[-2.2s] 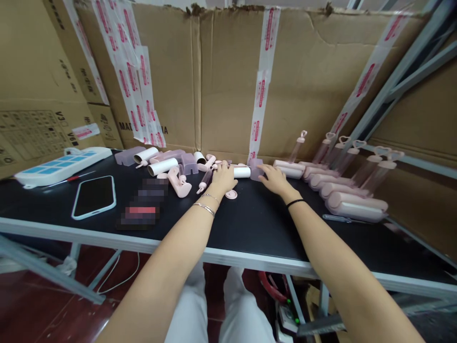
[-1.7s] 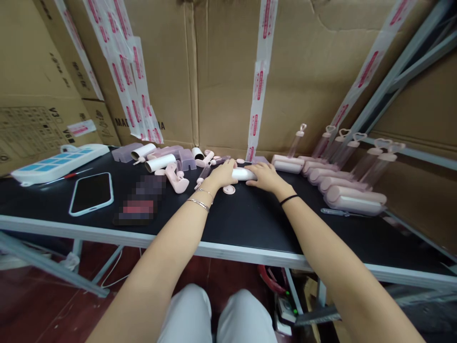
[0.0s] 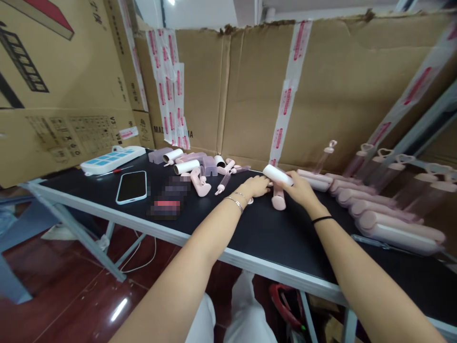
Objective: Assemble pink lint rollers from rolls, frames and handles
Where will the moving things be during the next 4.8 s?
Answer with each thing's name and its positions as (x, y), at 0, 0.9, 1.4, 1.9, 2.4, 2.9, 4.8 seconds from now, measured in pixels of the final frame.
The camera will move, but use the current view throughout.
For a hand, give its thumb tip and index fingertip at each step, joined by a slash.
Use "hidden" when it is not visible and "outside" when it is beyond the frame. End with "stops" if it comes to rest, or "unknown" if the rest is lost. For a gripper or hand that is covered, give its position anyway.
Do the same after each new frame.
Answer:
white lint roll: (278, 176) (283, 171) (281, 170) (285, 164) (273, 165) (250, 159) (269, 165)
round pink end cap: (250, 201) (250, 201) (250, 201) (250, 201) (250, 201) (253, 198) (280, 168)
round pink end cap: hidden (266, 189) (261, 169) (271, 159) (259, 158) hidden hidden
left hand: (356, 188)/(357, 183) (353, 183)/(347, 184) (346, 181)/(348, 176) (357, 170)/(357, 160) (350, 156)/(344, 154) (321, 149)/(314, 151) (342, 157)/(342, 160)
right hand: (366, 179)/(369, 174) (370, 178)/(375, 171) (368, 181)/(370, 172) (364, 176)/(370, 168) (354, 176)/(363, 158) (336, 200)/(337, 202) (370, 164)/(359, 162)

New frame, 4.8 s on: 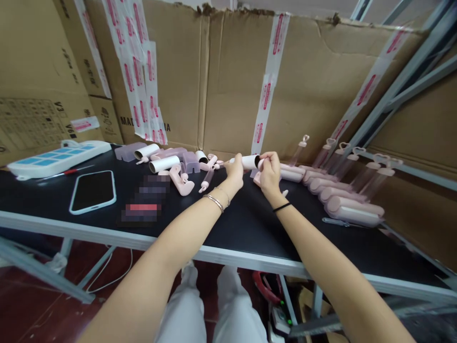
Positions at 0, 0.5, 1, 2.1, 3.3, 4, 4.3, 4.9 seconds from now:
white lint roll: (246, 163) (252, 164) (252, 148) (270, 166) (269, 173) (269, 171) (270, 171) (272, 176)
pink roller frame: (257, 178) (257, 178) (257, 178) (278, 185) (276, 186) (269, 177) (271, 180) (270, 185)
left hand: (325, 152)/(325, 155) (339, 155)/(320, 154) (352, 156)/(340, 151) (350, 184)/(345, 166) (344, 188)/(346, 178) (338, 182)/(340, 167) (337, 181)/(341, 177) (340, 187)/(340, 181)
right hand: (352, 158)/(342, 157) (358, 157)/(348, 156) (369, 146)/(338, 145) (351, 169)/(350, 169) (351, 184)/(349, 175) (350, 181)/(346, 168) (349, 183)/(345, 170) (354, 186)/(347, 174)

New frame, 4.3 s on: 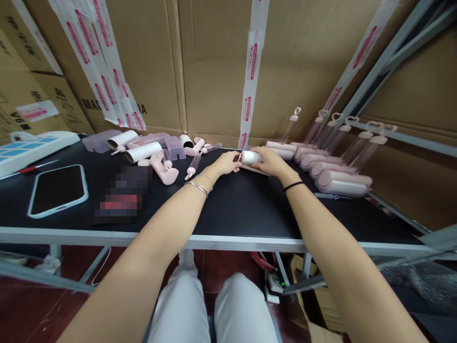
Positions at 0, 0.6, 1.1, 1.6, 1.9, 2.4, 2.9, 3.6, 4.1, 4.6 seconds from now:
white lint roll: (253, 158) (256, 164) (257, 159) (249, 156) (241, 152) (248, 154) (243, 152) (239, 153) (240, 150) (237, 132)
pink roller frame: (253, 169) (254, 174) (257, 170) (249, 167) (239, 164) (245, 162) (242, 160) (238, 163) (240, 159) (235, 160)
left hand: (327, 163)/(331, 159) (330, 169)/(329, 163) (331, 168)/(329, 164) (337, 164)/(336, 145) (323, 162)/(324, 149) (333, 166)/(340, 152) (324, 163)/(333, 155) (325, 163)/(330, 152) (327, 160)/(331, 150) (323, 147)/(329, 136)
right hand: (339, 164)/(335, 150) (344, 167)/(337, 155) (344, 164)/(337, 153) (339, 162)/(331, 147) (337, 162)/(336, 152) (334, 167)/(333, 160) (331, 165)/(331, 161) (330, 163)/(326, 159) (329, 161)/(326, 154) (334, 160)/(329, 155)

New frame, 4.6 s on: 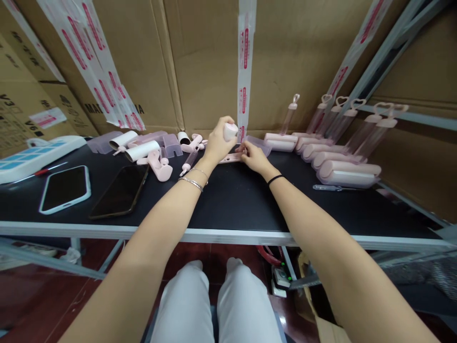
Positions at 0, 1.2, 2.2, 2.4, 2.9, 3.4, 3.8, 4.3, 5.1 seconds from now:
white lint roll: (229, 131) (235, 154) (236, 153) (237, 152) (237, 155) (238, 158) (239, 161) (243, 155) (238, 151)
pink roller frame: (231, 158) (238, 162) (240, 161) (240, 161) (240, 165) (240, 168) (240, 172) (242, 172) (239, 169)
left hand: (317, 141)/(323, 129) (315, 154)/(325, 140) (313, 153)/(325, 139) (314, 151)/(325, 137) (319, 150)/(328, 138) (318, 155)/(327, 140) (321, 158)/(328, 147) (316, 156)/(311, 147) (314, 141)/(314, 150)
right hand: (329, 154)/(325, 149) (326, 156)/(324, 146) (328, 155)/(327, 142) (329, 154)/(327, 142) (328, 151)/(328, 140) (326, 157)/(326, 140) (322, 157)/(322, 146) (331, 145)/(332, 144) (329, 139)/(328, 136)

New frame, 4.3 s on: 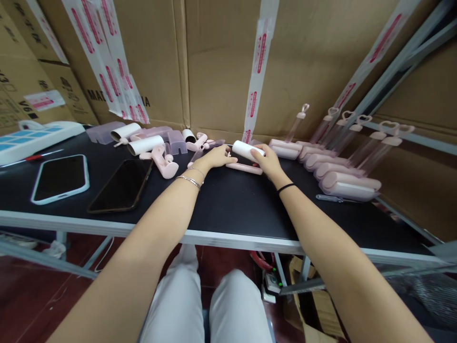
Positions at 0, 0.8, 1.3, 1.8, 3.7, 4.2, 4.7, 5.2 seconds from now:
white lint roll: (247, 151) (243, 145) (243, 151) (245, 152) hidden hidden (218, 189) (205, 168)
pink roller frame: (244, 168) (242, 164) (239, 167) hidden hidden hidden (224, 208) (210, 185)
left hand: (322, 158)/(317, 148) (321, 142)/(320, 151) (315, 128)/(322, 144) unknown
right hand: (339, 148)/(339, 147) (339, 143)/(336, 139) (329, 154)/(330, 155) (330, 154)/(328, 155) unknown

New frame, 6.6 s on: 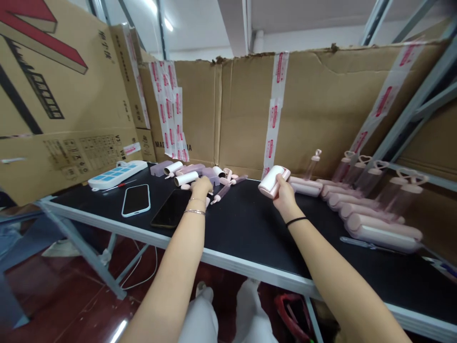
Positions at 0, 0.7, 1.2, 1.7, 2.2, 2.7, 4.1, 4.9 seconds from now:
white lint roll: (271, 181) (269, 173) (259, 193) (255, 194) (244, 179) (231, 213) stops
pink roller frame: (279, 186) (277, 176) (266, 192) (262, 196) (252, 180) (237, 219) stops
translucent pink handle with loop: (222, 192) (243, 181) (261, 172) (274, 172) (264, 179) (258, 196) (258, 210) (259, 207)
left hand: (300, 190)/(296, 182) (327, 202)/(324, 197) (339, 172)/(335, 171) (339, 198)/(331, 192) (326, 170)/(326, 171) (323, 173)/(323, 173) (250, 206)/(256, 214) (247, 208)/(254, 216)
right hand: (364, 171)/(364, 174) (354, 174)/(353, 176) (340, 179)/(338, 189) (354, 185)/(355, 179) (340, 190)/(341, 188) (345, 193)/(348, 193) (343, 197)/(346, 197) (344, 197)/(347, 197)

